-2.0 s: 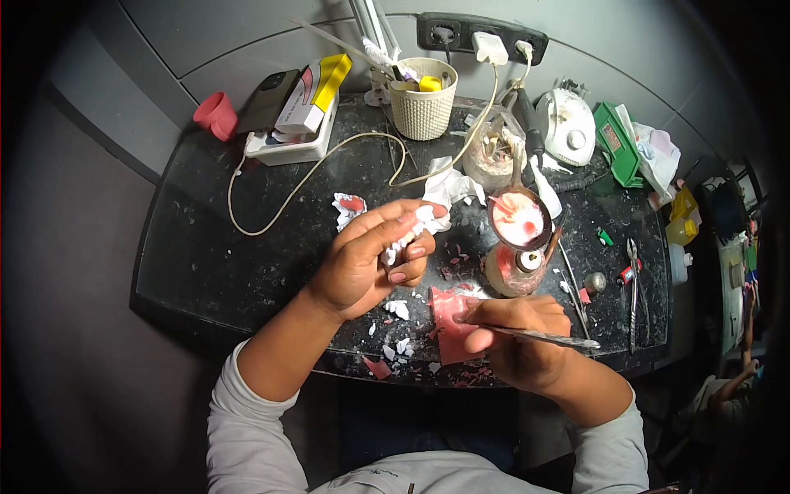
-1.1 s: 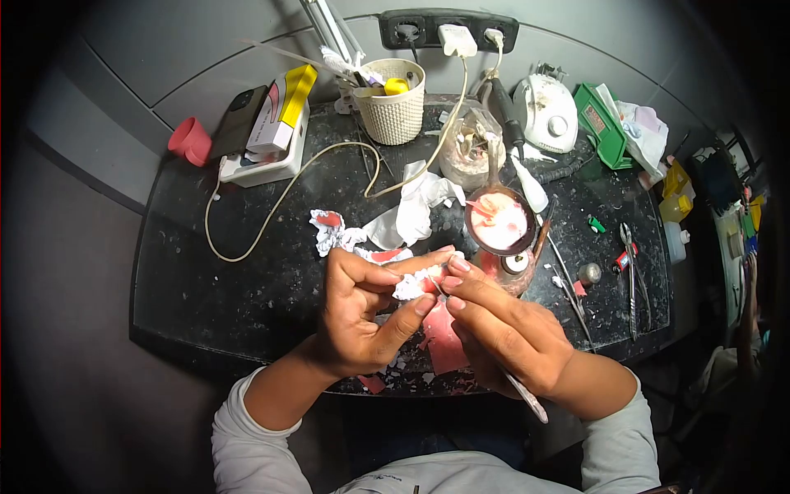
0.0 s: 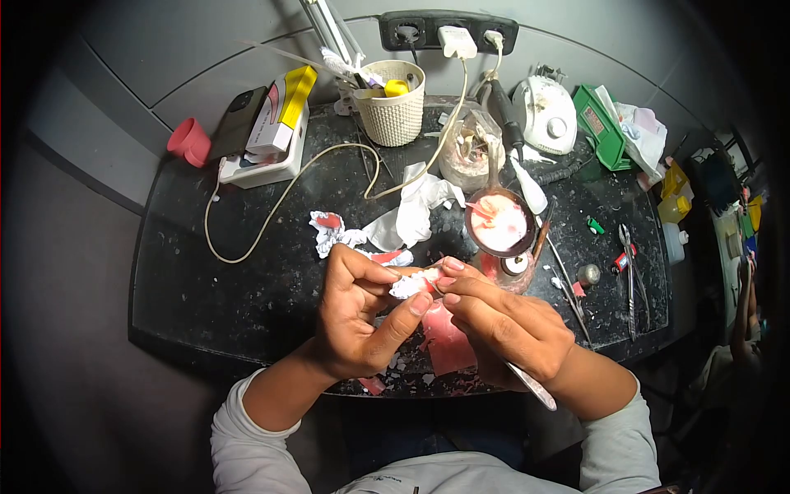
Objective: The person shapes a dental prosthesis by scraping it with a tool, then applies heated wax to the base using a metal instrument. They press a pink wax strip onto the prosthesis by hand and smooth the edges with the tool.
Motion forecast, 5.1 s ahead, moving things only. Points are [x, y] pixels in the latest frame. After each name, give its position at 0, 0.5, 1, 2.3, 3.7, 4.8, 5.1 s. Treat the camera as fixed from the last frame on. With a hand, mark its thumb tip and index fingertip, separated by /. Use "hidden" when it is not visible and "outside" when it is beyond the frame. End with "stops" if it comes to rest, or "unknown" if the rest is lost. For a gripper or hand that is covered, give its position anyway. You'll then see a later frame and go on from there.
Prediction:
white dental cast with pink wax: [416, 284] [418, 284] [422, 279] [415, 282] [350, 226] [347, 211] [334, 215]
flat silver metal carving tool: [500, 354] [499, 344] [506, 354] [498, 349] [505, 480] [556, 342] [554, 304]
left hand: [418, 301]/[385, 274] [421, 302]/[392, 278] [424, 300]/[394, 279] [415, 296]/[387, 271] [344, 227]/[330, 206] [333, 209]/[345, 203] [335, 225]/[318, 205]
right hand: [464, 315]/[459, 290] [464, 308]/[460, 281] [463, 317]/[468, 292] [464, 315]/[462, 287] [452, 487]/[448, 492] [552, 364]/[558, 378] [561, 329]/[577, 341]

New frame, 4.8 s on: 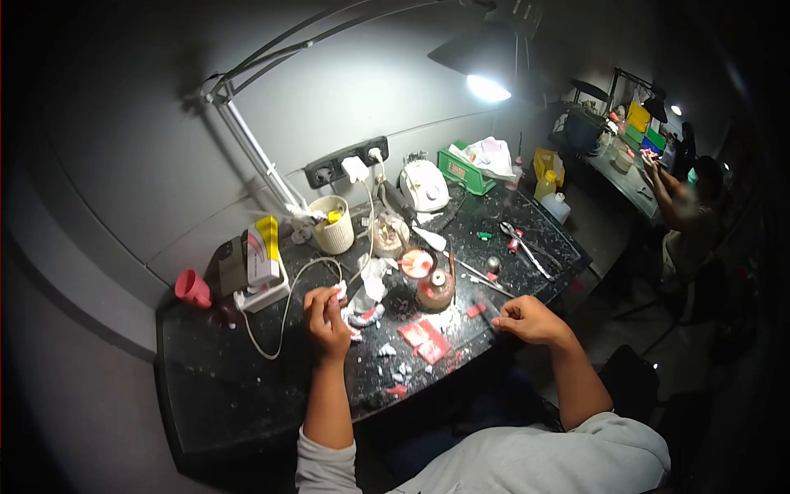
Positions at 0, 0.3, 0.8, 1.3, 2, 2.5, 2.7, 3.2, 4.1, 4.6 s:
white dental cast with pink wax: [339, 291] [332, 297] [343, 302] [331, 295] [330, 301] [338, 303] [335, 303] [363, 307] [360, 274] [367, 281]
flat silver metal carving tool: [496, 312] [483, 294] stops
wooden-handled wax knife: [451, 267] [451, 267] [451, 267] [451, 267] [451, 267] [451, 267] [451, 267] [451, 261] [469, 225] [463, 234]
left hand: [332, 293]/[336, 288] [335, 303]/[322, 295] [343, 307]/[334, 296] [327, 294]/[318, 284] [323, 307]/[314, 298] [334, 309]/[325, 299] [331, 304]/[322, 296] [359, 313]/[351, 303] [353, 272]/[348, 262] [356, 275]/[354, 266]
right hand: [493, 320]/[506, 327] [488, 300]/[504, 301] [491, 273]/[504, 275] [495, 392]/[485, 388] [421, 387]/[413, 377] [423, 373]/[412, 364] [440, 391]/[433, 378] [445, 255]/[461, 256] [470, 209]/[467, 208] [473, 218]/[467, 215]

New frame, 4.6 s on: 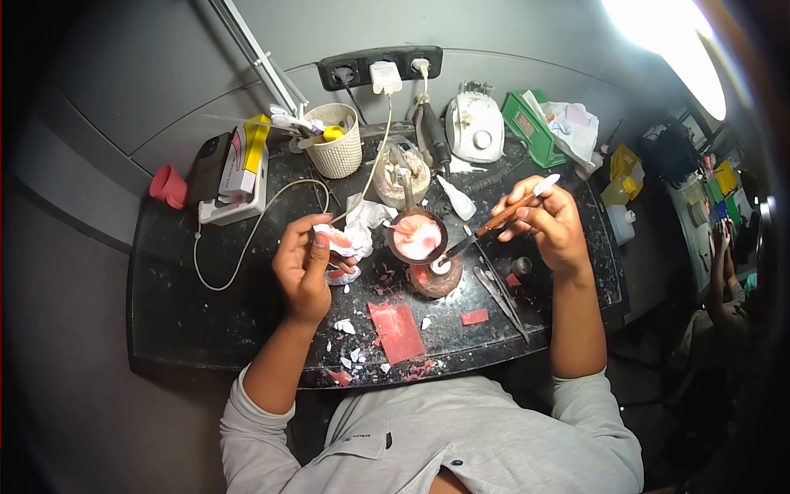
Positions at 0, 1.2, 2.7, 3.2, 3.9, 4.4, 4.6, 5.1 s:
white dental cast with pink wax: [337, 241] [353, 263] [357, 270] [361, 271] [385, 286] stops
left hand: [322, 230]/[328, 214] [334, 253]/[339, 231] [337, 257]/[342, 235] [342, 259]/[347, 239] [374, 274]/[379, 244] stops
right hand: [523, 206]/[516, 196] [517, 220]/[516, 205] [521, 222]/[517, 210] [523, 224]/[519, 212] [518, 220]/[516, 205] unknown

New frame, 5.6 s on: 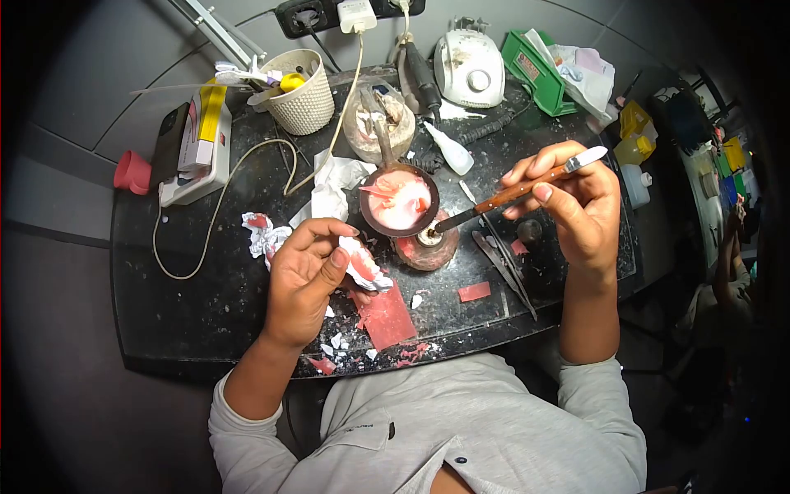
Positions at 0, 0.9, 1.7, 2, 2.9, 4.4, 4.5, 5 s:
white dental cast with pink wax: [363, 264] [389, 300] [393, 300] [390, 295] [390, 295] hidden [393, 297] [393, 298]
wooden-handled wax knife: [513, 194] [474, 271] [478, 285] [532, 195] [523, 196] [473, 263] [474, 257] [477, 257]
left hand: [343, 245]/[347, 226] [374, 279]/[383, 261] [379, 281]/[389, 262] [375, 277]/[384, 259] [374, 280]/[382, 260] unknown
right hand: [540, 181]/[534, 167] [502, 265]/[517, 240] [503, 291]/[514, 272] [576, 216]/[566, 173] [560, 200]/[551, 171] [504, 252]/[516, 218] [502, 250]/[516, 219] [500, 255]/[516, 227]

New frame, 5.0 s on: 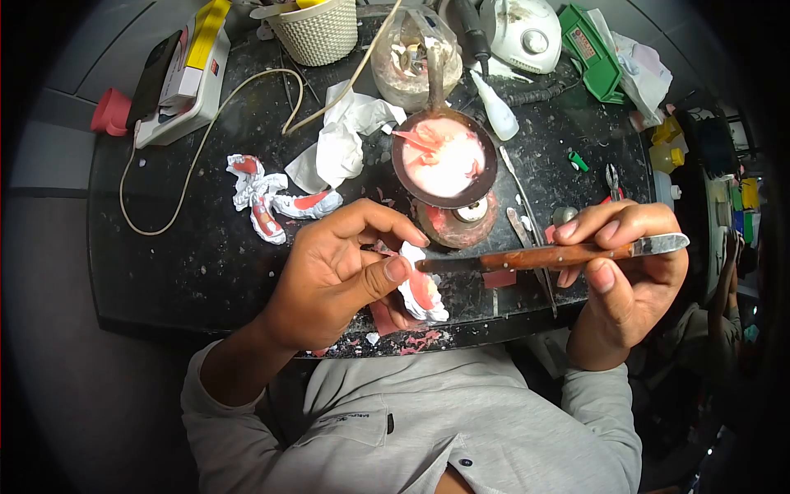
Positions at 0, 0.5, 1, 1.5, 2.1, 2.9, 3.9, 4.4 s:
wooden-handled wax knife: [552, 257] [552, 264] [604, 188] [606, 205] [555, 266] [612, 192] [598, 204] [608, 232]
right hand: [583, 263]/[606, 230] [583, 265]/[605, 235] [656, 209]/[666, 177] [655, 213]/[665, 179] [601, 270]/[620, 235] [657, 216]/[671, 185] [635, 210]/[647, 185] [644, 240]/[658, 214]

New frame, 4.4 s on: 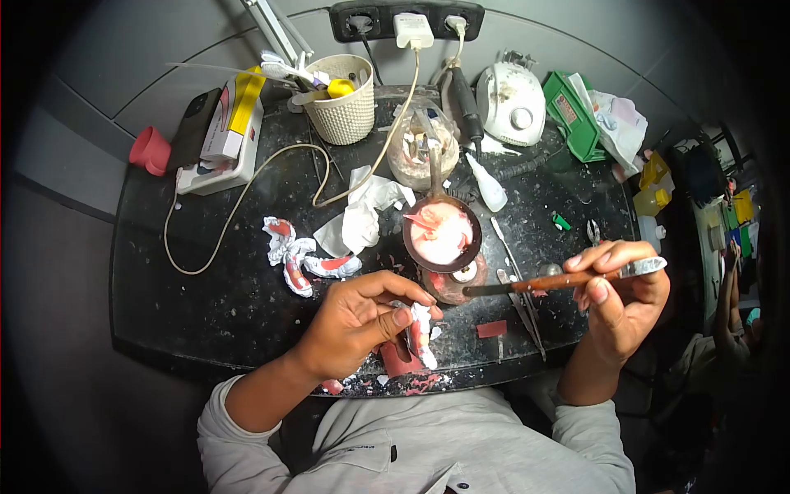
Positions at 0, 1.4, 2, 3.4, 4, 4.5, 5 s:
wooden-handled wax knife: [562, 280] [565, 268] [569, 267] [557, 259] [557, 263] [525, 319] [529, 319]
right hand: [590, 282]/[603, 260] [602, 265]/[612, 243] [607, 262]/[619, 239] [590, 257]/[599, 238] [596, 260]/[605, 241] [552, 325]/[572, 297] [554, 321]/[576, 291]

